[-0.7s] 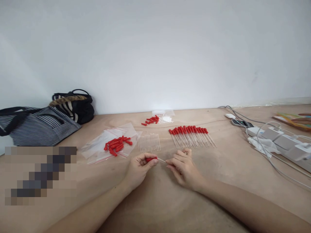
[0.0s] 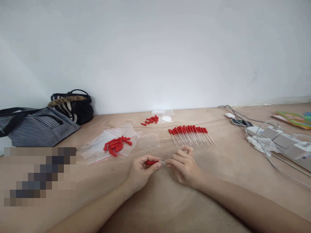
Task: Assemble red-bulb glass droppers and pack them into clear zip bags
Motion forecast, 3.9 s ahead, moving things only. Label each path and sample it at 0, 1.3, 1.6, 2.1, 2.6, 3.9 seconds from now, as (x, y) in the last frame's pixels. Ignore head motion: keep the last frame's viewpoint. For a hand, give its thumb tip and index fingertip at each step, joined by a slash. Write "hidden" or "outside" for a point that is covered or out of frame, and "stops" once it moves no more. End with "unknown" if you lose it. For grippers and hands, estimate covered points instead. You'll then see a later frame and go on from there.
red rubber bulb: (152, 162) (167, 130) stops
clear glass dropper tube: (164, 162) (169, 136) hidden hidden hidden (170, 140)
left hand: (162, 165)/(159, 162) (128, 149)/(127, 142) (125, 147)/(126, 146) (124, 144)/(127, 140) (131, 144)/(131, 145) (156, 160)/(158, 160)
right hand: (170, 164)/(168, 165) (170, 135)/(172, 140) (171, 137)/(173, 135) (159, 140)/(162, 139) (158, 138)/(161, 141) (172, 161)/(167, 161)

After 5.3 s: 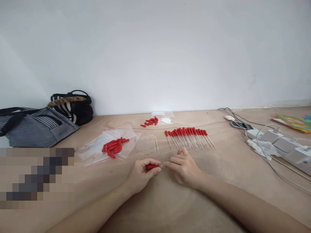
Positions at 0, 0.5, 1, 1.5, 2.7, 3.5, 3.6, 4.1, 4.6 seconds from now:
red rubber bulb: (153, 167) (153, 163) (169, 133) stops
clear glass dropper tube: (164, 166) (165, 164) (173, 139) hidden (172, 143) stops
red rubber bulb: hidden hidden hidden hidden (155, 162) (151, 161) (151, 162) (153, 165) (151, 167)
clear glass dropper tube: hidden hidden hidden hidden (168, 158) (163, 163) stops
left hand: (161, 170)/(161, 167) (158, 166)/(158, 160) (125, 148)/(126, 142) (114, 153)/(117, 153) (159, 165)/(159, 163) (158, 163)/(158, 159) (158, 164)/(158, 159) (161, 168)/(161, 165) (160, 169)/(161, 165)
right hand: (170, 167)/(165, 169) (170, 165)/(168, 166) (171, 137)/(173, 141) (162, 142)/(165, 143) (176, 159)/(176, 161) (169, 168)/(165, 167) (170, 168)/(165, 167) (176, 164)/(167, 163) (173, 165)/(164, 165)

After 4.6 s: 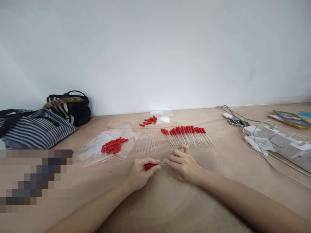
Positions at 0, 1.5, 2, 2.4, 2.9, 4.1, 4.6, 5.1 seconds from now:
red rubber bulb: (151, 166) (151, 164) (170, 129) (169, 132) hidden hidden hidden hidden
clear glass dropper tube: (163, 163) (163, 163) (175, 135) hidden hidden hidden hidden hidden
red rubber bulb: hidden hidden hidden hidden (114, 150) (152, 156) (152, 160) (153, 162)
left hand: (160, 167)/(160, 164) (159, 166)/(159, 165) (130, 148)/(130, 143) (116, 154)/(118, 148) (119, 149)/(117, 150) (157, 158)/(158, 157) (159, 164)/(158, 160) (160, 166)/(161, 163)
right hand: (172, 163)/(164, 163) (167, 162)/(166, 164) (177, 139)/(177, 143) (174, 136)/(175, 135) (154, 140)/(157, 140) (169, 161)/(167, 162) (171, 165)/(167, 166) (172, 164)/(168, 166)

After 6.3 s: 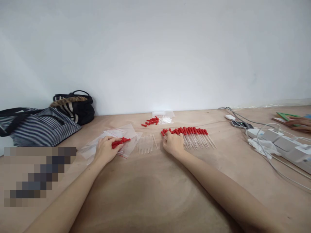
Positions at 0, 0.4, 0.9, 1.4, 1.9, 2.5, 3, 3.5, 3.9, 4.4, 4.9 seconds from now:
red rubber bulb: hidden hidden (119, 141) (153, 157) (153, 157) (151, 158) (153, 164) (153, 163) (153, 164) (161, 135) (162, 133)
clear glass dropper tube: hidden hidden hidden (168, 134) (165, 155) (163, 160) (165, 162) (164, 161) (165, 162) (167, 144) hidden
left hand: (122, 144)/(121, 141) (123, 142)/(122, 140) (126, 138)/(124, 138) (156, 159)/(156, 157) (157, 159)/(158, 158) (157, 159)/(158, 155) (159, 166)/(162, 163) (160, 168)/(160, 157) (160, 166)/(160, 165) (136, 146)/(137, 143) (128, 142)/(127, 141)
right hand: (167, 139)/(168, 138) (160, 139)/(162, 138) (155, 141)/(157, 141) (170, 138)/(170, 140) (174, 160)/(168, 159) (171, 166)/(167, 168) (175, 163)/(168, 163) (173, 161)/(168, 163) (173, 161)/(170, 165) (170, 147)/(169, 149) (163, 136)/(166, 140)

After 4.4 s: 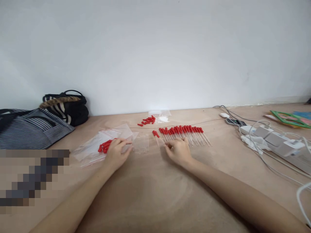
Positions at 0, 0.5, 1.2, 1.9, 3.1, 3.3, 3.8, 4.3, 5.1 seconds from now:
red rubber bulb: hidden hidden hidden (151, 156) (152, 162) (151, 162) (152, 160) (161, 132) hidden
clear glass dropper tube: hidden hidden hidden (170, 146) (163, 160) (162, 161) (163, 159) (165, 138) hidden
left hand: (132, 147)/(132, 143) (123, 142)/(123, 142) (125, 142)/(125, 142) (153, 158)/(155, 157) (158, 163)/(159, 161) (158, 164)/(158, 161) (158, 162)/(158, 160) (122, 144)/(123, 141) (122, 144)/(122, 144)
right hand: (166, 146)/(165, 148) (159, 136)/(162, 140) (146, 142)/(148, 142) (176, 150)/(173, 151) (172, 161)/(165, 163) (170, 161)/(165, 163) (167, 160)/(167, 161) (164, 137)/(165, 139) (146, 142)/(149, 141)

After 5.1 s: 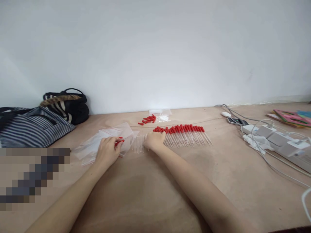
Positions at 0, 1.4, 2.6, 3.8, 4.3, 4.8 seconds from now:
red rubber bulb: (118, 141) (149, 159) (150, 162) (155, 131) hidden hidden
red rubber bulb: hidden hidden hidden hidden (118, 139) (149, 152)
clear glass dropper tube: hidden (148, 141) (148, 141) (148, 141) (157, 143) (167, 145)
left hand: (122, 142)/(122, 143) (156, 161)/(154, 157) (158, 165)/(156, 159) (115, 142)/(112, 139) (120, 139)/(120, 139) (148, 153)/(149, 149)
right hand: (147, 140)/(149, 140) (169, 167)/(166, 167) (169, 162)/(165, 162) (150, 136)/(155, 137) (148, 136)/(151, 137) (174, 147)/(170, 146)

